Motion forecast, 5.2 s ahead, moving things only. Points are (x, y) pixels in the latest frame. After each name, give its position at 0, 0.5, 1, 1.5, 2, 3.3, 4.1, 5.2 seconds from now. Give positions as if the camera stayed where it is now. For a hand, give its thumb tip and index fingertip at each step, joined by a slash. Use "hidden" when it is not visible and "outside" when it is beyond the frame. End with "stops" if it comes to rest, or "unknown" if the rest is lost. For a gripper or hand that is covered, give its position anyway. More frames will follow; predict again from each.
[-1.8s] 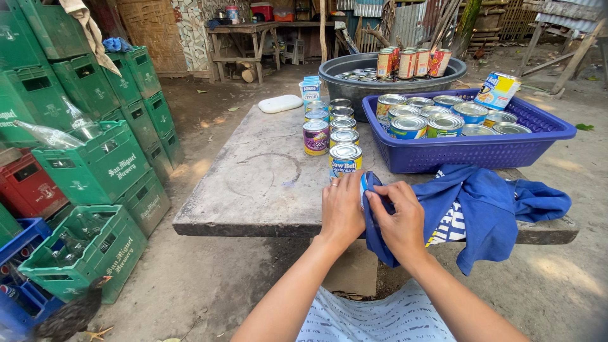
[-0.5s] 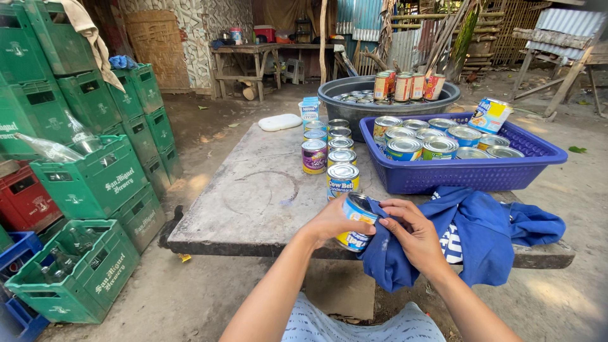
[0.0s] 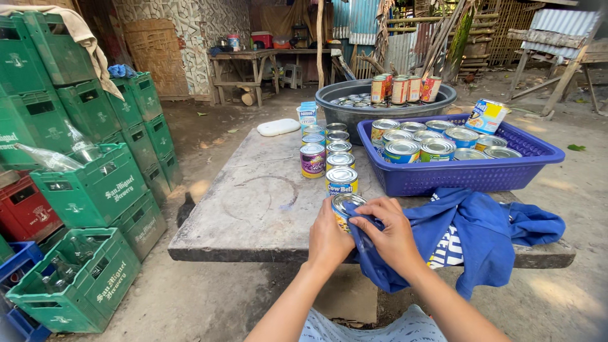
blue and yellow Cow Bell can: (346, 215) (342, 210) (352, 232) (355, 233) (362, 215) (373, 215) (331, 167) (334, 119)
left hand: (359, 222)/(333, 195) (358, 226)/(336, 198) (358, 235)/(363, 213) (360, 215)/(360, 205) (348, 202)/(368, 201) (385, 236)/(362, 199) (348, 170)/(327, 160) (347, 126)/(330, 119)
right hand: (358, 222)/(361, 212) (353, 221)/(352, 211) (374, 200)/(363, 197) (369, 202)/(364, 186) (384, 209)/(379, 199) (398, 192)/(386, 186) (374, 206)/(384, 208) (369, 191)/(373, 195)

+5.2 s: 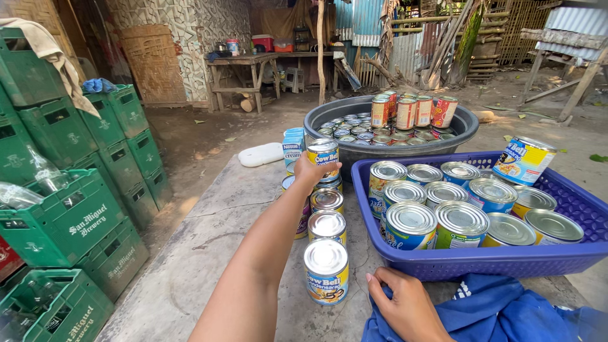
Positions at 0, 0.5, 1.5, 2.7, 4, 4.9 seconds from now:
left hand: (340, 168)/(318, 156) (336, 150)/(312, 143) (340, 280)/(306, 224) (351, 193)/(313, 177) (353, 225)/(321, 191) (352, 280)/(322, 248)

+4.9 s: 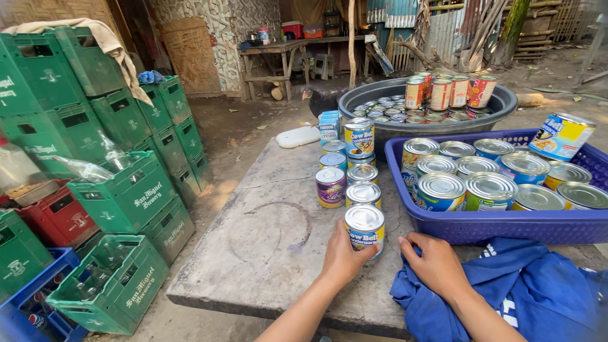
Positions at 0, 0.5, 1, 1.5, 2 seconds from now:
left hand: (380, 246)/(353, 219) (326, 189)/(309, 184) (311, 119)/(302, 104) (335, 116)/(317, 101) (422, 133)/(417, 107)

